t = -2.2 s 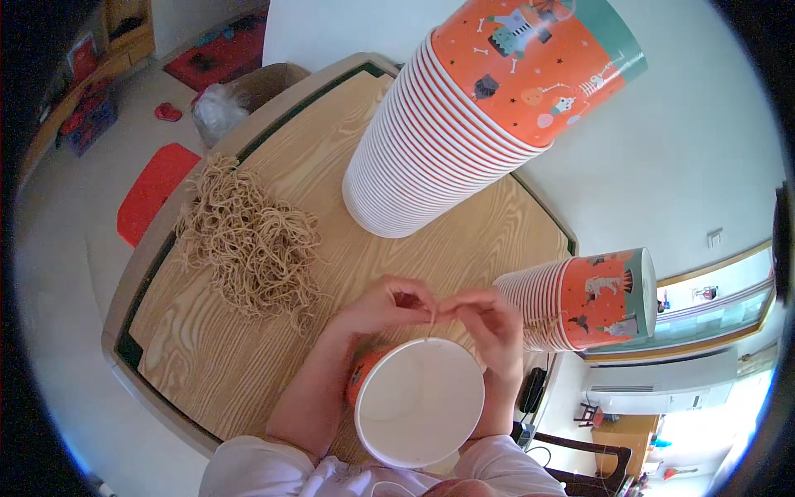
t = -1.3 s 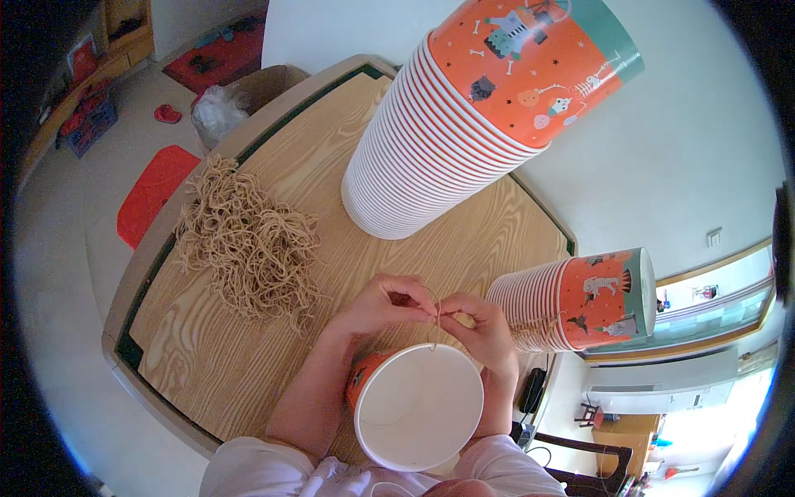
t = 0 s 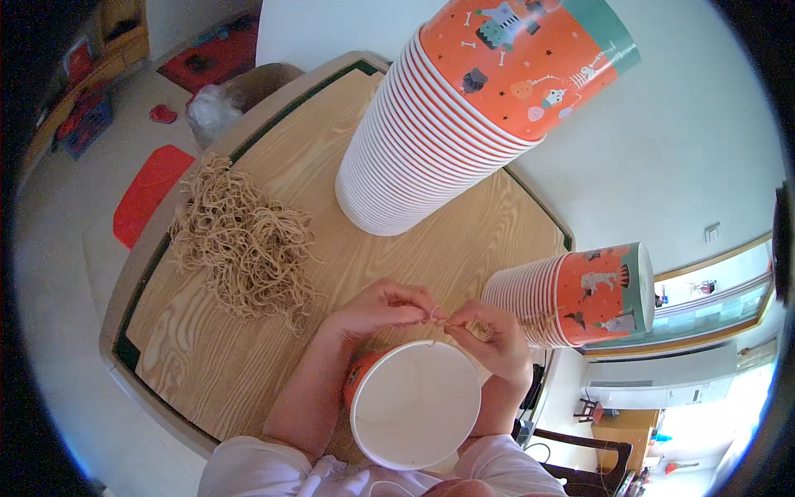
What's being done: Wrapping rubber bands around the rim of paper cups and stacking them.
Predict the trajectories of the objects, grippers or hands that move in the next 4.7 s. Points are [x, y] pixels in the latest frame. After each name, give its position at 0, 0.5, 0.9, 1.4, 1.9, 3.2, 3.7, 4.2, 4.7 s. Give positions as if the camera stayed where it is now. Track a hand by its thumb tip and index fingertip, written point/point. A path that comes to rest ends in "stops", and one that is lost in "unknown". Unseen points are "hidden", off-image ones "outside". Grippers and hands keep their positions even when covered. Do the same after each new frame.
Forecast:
piece of tan twine: [436, 318] [438, 327] [432, 323] [429, 323] [427, 319] [426, 322] [427, 334] [422, 337] [426, 332]
left hand: [423, 318]/[439, 315] [430, 328]/[432, 321] [426, 326]/[429, 320] [423, 314]/[425, 307] [416, 312]/[421, 301] [414, 314]/[414, 306] [415, 316]/[418, 304] [411, 318]/[419, 304] [411, 316]/[413, 313]
right hand: [453, 332]/[454, 328] [450, 329]/[452, 325] [441, 327]/[444, 314] [447, 325]/[449, 314] [445, 329]/[431, 330] [444, 314]/[420, 329] [429, 328]/[413, 333] [461, 327]/[434, 341] [461, 337]/[432, 334]

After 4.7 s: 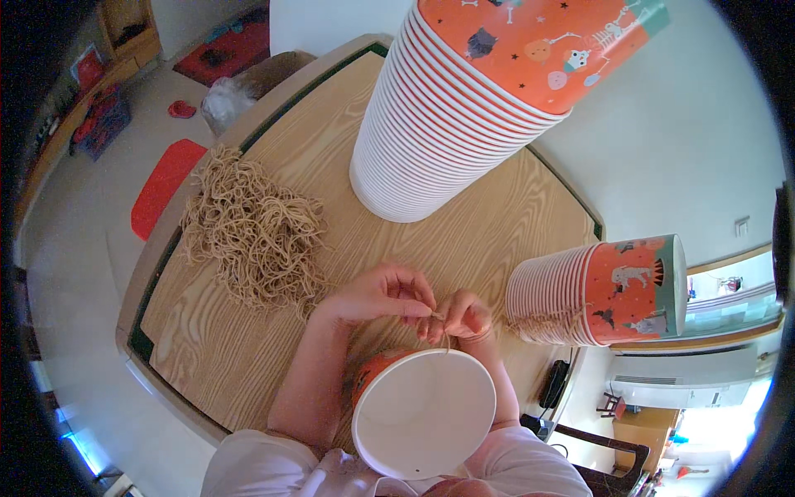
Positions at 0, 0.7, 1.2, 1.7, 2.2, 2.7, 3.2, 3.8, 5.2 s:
left hand: [427, 309]/[430, 306] [426, 309]/[426, 312] [428, 300]/[428, 304] [423, 282]/[423, 284] [427, 286]/[427, 288] [431, 329]/[440, 315] [432, 327]/[437, 315] [429, 320]/[433, 309] [430, 287]/[433, 292]
right hand: [482, 331]/[450, 328] [479, 326]/[450, 328] [473, 331]/[442, 330] [480, 329]/[446, 325] [483, 330]/[438, 322] [476, 323]/[445, 334] [474, 321]/[445, 335] [472, 315]/[454, 327] [474, 308]/[447, 315]

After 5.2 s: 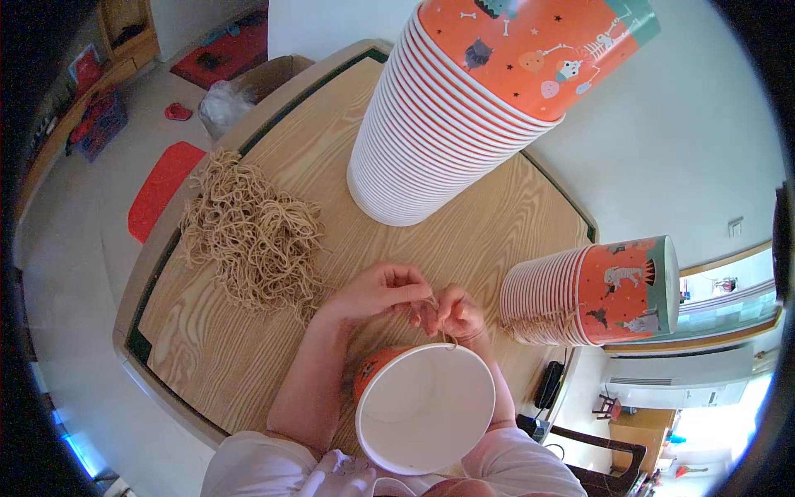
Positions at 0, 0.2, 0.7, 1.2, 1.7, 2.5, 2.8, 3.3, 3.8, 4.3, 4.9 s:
piece of tan twine: [439, 313] [439, 322] [433, 308] [438, 308] [435, 308] [442, 310] [441, 305] [445, 308] [446, 319] [445, 322] [445, 337]
left hand: [426, 289]/[428, 294] [428, 297]/[431, 298] [421, 281]/[423, 281] [425, 280]/[424, 283] [423, 286]/[420, 282] [416, 276]/[411, 271] [427, 289]/[426, 275] [437, 299]/[442, 287] [434, 293]/[434, 287] [434, 295]/[430, 289] [430, 298]/[428, 292]
right hand: [469, 310]/[443, 316] [464, 308]/[440, 317] [448, 291]/[439, 282] [423, 291]/[430, 284] [439, 308]/[442, 302] [432, 311]/[443, 297] [438, 307]/[444, 299] [443, 307]/[446, 296] [444, 322]/[447, 314] [446, 323]/[443, 315] [452, 345]/[450, 333]

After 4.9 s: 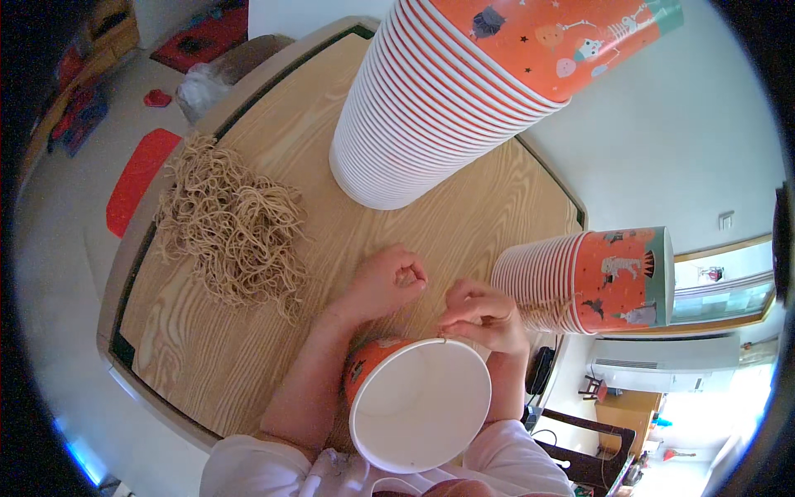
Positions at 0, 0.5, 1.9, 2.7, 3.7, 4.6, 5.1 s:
orange Halloween paper cup with white interior: [417, 404] [423, 398] [328, 471] [315, 468] [315, 468] [312, 458] [313, 456]
piece of tan twine: [439, 328] [432, 311] outside outside [340, 453] [321, 439] [322, 438]
left hand: [421, 286]/[419, 280] [410, 271]/[411, 268] outside [316, 488]/[315, 481] [359, 433]/[355, 424] [350, 408]/[344, 405] [356, 407]/[345, 400]
right hand: [447, 337]/[445, 324] [461, 354]/[459, 352] [391, 467]/[393, 458] [355, 490]/[361, 479] [398, 436]/[407, 422] [388, 408]/[377, 395] [385, 408]/[374, 393]

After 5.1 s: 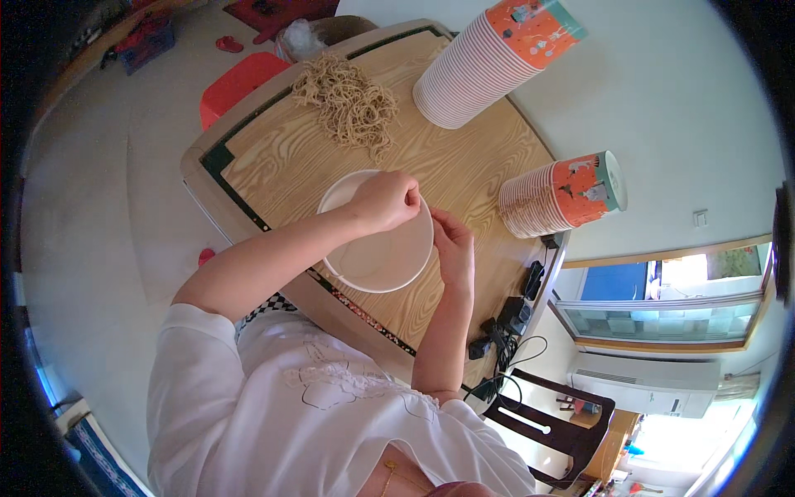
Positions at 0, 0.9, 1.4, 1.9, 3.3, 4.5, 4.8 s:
orange Halloween paper cup with white interior: [375, 236] [376, 231] [370, 252] [392, 300] [400, 309] [400, 308] [401, 303]
piece of tan twine: [376, 242] [380, 231] [358, 248] [398, 290] [402, 307] [395, 312] [398, 305]
left hand: [415, 206]/[407, 204] [411, 205]/[411, 192] [404, 191]/[405, 183] [400, 240]/[395, 236] [408, 256]/[410, 248] [423, 245]/[421, 248] [419, 239]/[422, 247]
right hand: [431, 218]/[424, 210] [445, 207]/[441, 208] [441, 207]/[438, 207] [428, 222]/[426, 220] [419, 240]/[416, 237] [431, 251]/[432, 247] [435, 257]/[438, 251]

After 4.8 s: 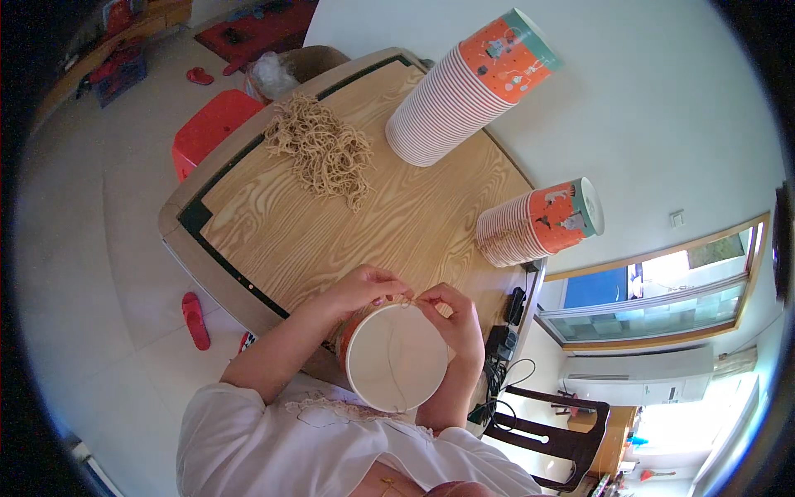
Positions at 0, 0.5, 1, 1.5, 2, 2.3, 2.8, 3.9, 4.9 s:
left hand: [404, 290]/[407, 296] [405, 298]/[409, 293] [403, 296]/[405, 294] [405, 294]/[407, 290] [403, 296]/[405, 293] [400, 288]/[399, 285] [394, 278]/[394, 278] [395, 281]/[393, 279] [398, 290]/[394, 286]
right hand: [421, 306]/[423, 300] [419, 298]/[421, 293] [416, 295]/[418, 291] [417, 294]/[418, 290] [414, 296]/[415, 289] [419, 295]/[420, 289] [412, 313]/[417, 301] [408, 291]/[407, 286] [408, 289]/[410, 286]

